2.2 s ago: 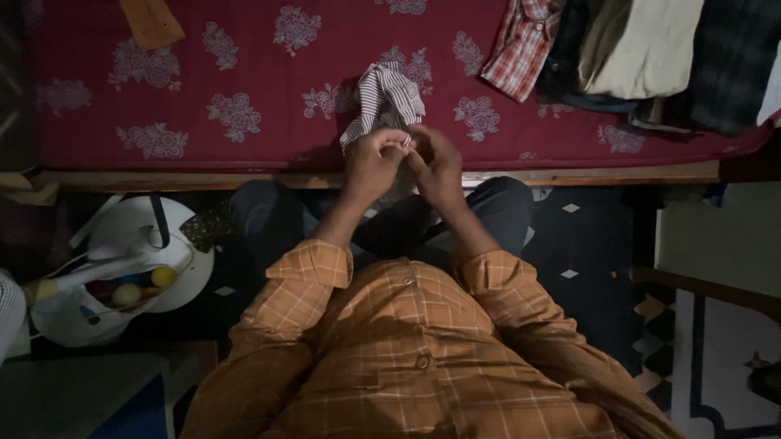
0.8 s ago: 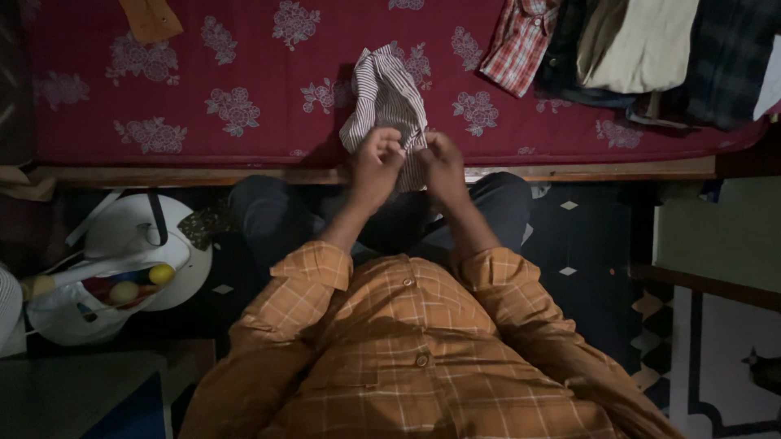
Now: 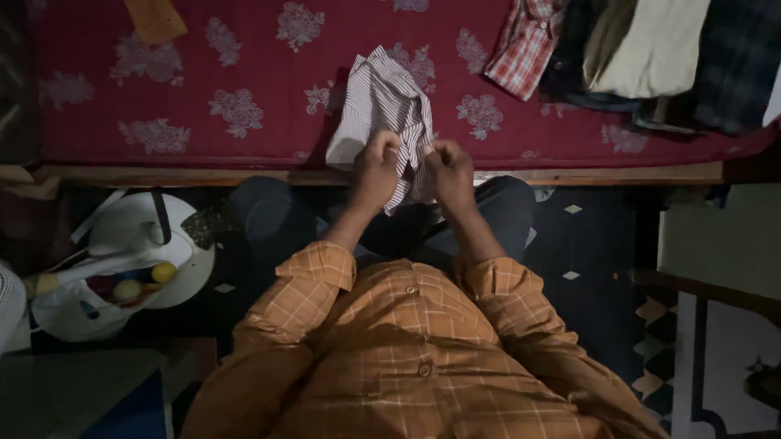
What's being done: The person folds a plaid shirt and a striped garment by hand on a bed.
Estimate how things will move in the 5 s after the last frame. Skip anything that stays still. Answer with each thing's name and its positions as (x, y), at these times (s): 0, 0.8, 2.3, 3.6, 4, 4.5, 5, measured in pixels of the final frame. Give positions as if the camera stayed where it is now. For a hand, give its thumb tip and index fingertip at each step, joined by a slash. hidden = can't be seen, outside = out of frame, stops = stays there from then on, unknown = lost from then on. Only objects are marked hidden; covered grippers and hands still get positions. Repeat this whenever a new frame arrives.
left hand: (394, 145)/(397, 143) (399, 160)/(398, 155) (414, 163)/(413, 151) (405, 159)/(406, 150) (404, 164)/(406, 154) (400, 160)/(405, 147) (405, 164)/(402, 144)
right hand: (427, 149)/(426, 146) (424, 156)/(424, 143) (428, 155)/(424, 160) (419, 163)/(417, 148) (412, 164)/(414, 155) (412, 177)/(410, 154) (412, 166)/(416, 156)

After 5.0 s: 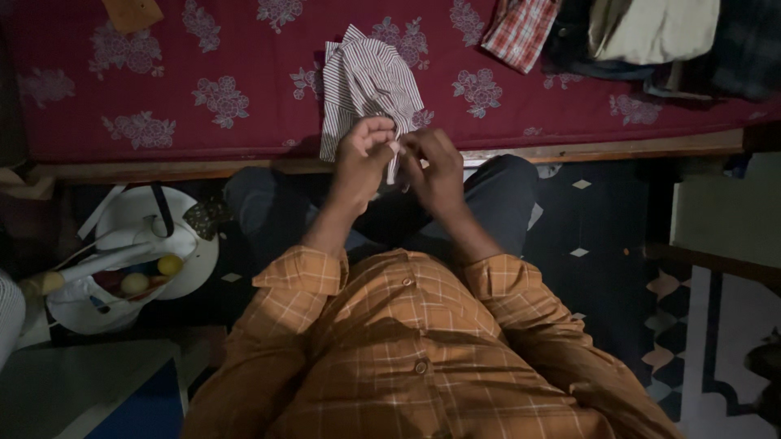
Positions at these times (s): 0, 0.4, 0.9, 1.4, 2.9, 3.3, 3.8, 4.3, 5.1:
striped shirt: (370, 98) (373, 97) (370, 101) (372, 99) (367, 90) (377, 62) outside outside outside
left hand: (395, 146)/(392, 124) (391, 149)/(385, 125) (394, 152)/(392, 132) (402, 161)/(397, 134) (352, 81)/outside (309, 43)/(296, 20) unknown
right hand: (402, 149)/(406, 138) (403, 151)/(401, 139) (408, 145)/(408, 141) (418, 136)/(415, 130) (417, 88)/(396, 76) (496, 76)/(492, 20) outside (448, 54)/(435, 45) (454, 31)/(457, 26)

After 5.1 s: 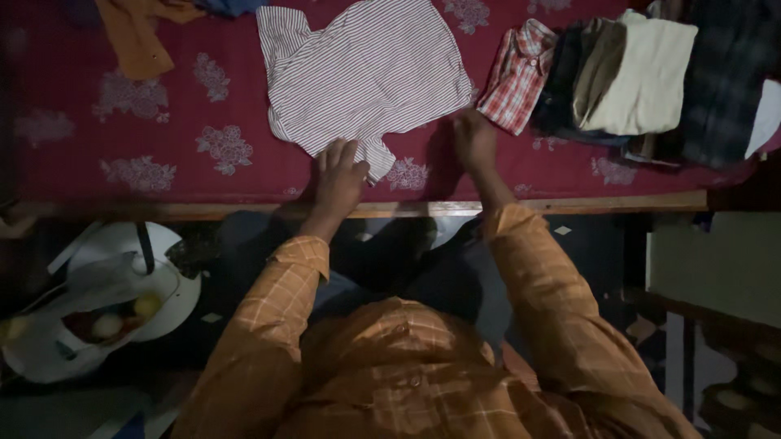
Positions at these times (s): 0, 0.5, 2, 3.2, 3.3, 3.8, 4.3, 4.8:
striped shirt: (364, 79) (377, 84) (366, 95) (388, 98) (391, 101) (374, 97) (382, 86) (373, 102)
left hand: (366, 175)/(368, 164) (363, 181)/(366, 169) (318, 59)/(296, 35) (368, 200)/(374, 193) (368, 200)/(371, 194) (317, 132)/(316, 130) (368, 150)/(353, 118) (365, 161)/(347, 129)
right hand: (456, 123)/(458, 118) (477, 108)/(477, 100) (396, 41)/(406, 15) (460, 144)/(461, 122) (470, 134)/(467, 119) (455, 85)/(457, 74) (376, 140)/(370, 111) (437, 95)/(440, 69)

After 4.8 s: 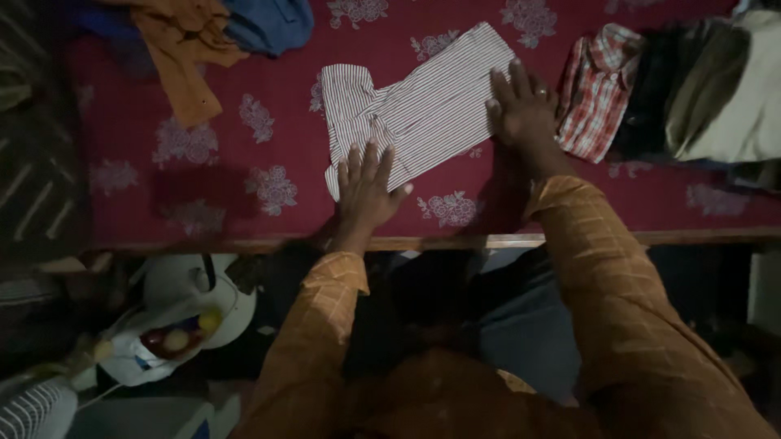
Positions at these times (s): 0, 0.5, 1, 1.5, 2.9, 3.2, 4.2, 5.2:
striped shirt: (417, 116) (431, 150) (451, 146) (444, 152) (439, 155) (436, 164) (440, 181) (433, 178)
left hand: (409, 184)/(388, 147) (402, 219)/(388, 180) (369, 161)/(373, 153) (353, 196)/(359, 179) (370, 108)/(337, 75) (360, 135)/(360, 129) (415, 226)/(398, 182) (391, 232)/(374, 191)
right hand: (492, 102)/(496, 71) (526, 155)/(529, 135) (427, 160)/(412, 131) (415, 223)/(410, 203) (506, 94)/(499, 78) (512, 101)/(511, 93) (482, 170)/(494, 133) (452, 203)/(453, 168)

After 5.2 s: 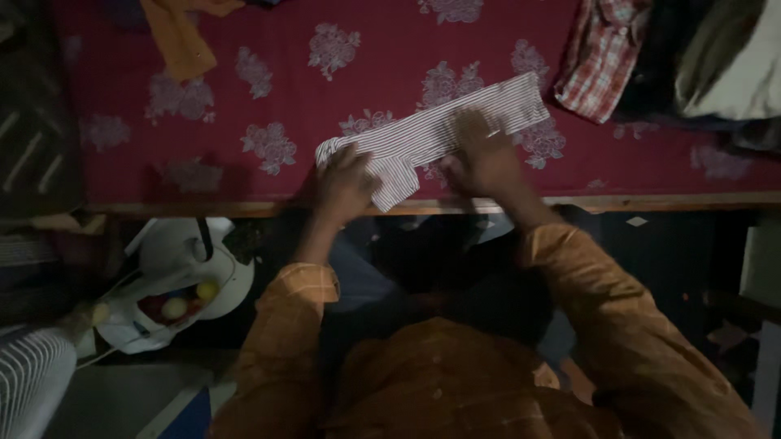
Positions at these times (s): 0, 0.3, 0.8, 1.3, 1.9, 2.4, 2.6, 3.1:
striped shirt: (427, 134) (442, 129) (448, 126) (434, 132) (474, 129) (471, 139) (469, 144) (584, 68)
left hand: (384, 190)/(368, 148) (343, 141)/(362, 141) (361, 134)/(352, 120) (288, 131)/(297, 119) (422, 143)/(418, 124) (454, 175)/(442, 147) (463, 178)/(436, 146) (478, 178)/(463, 124)
right hand: (446, 160)/(448, 124) (404, 189)/(397, 168) (379, 168)/(387, 129) (395, 154)/(393, 131) (490, 131)/(496, 126) (482, 150)/(485, 147) (488, 149)/(487, 147) (612, 77)/(615, 54)

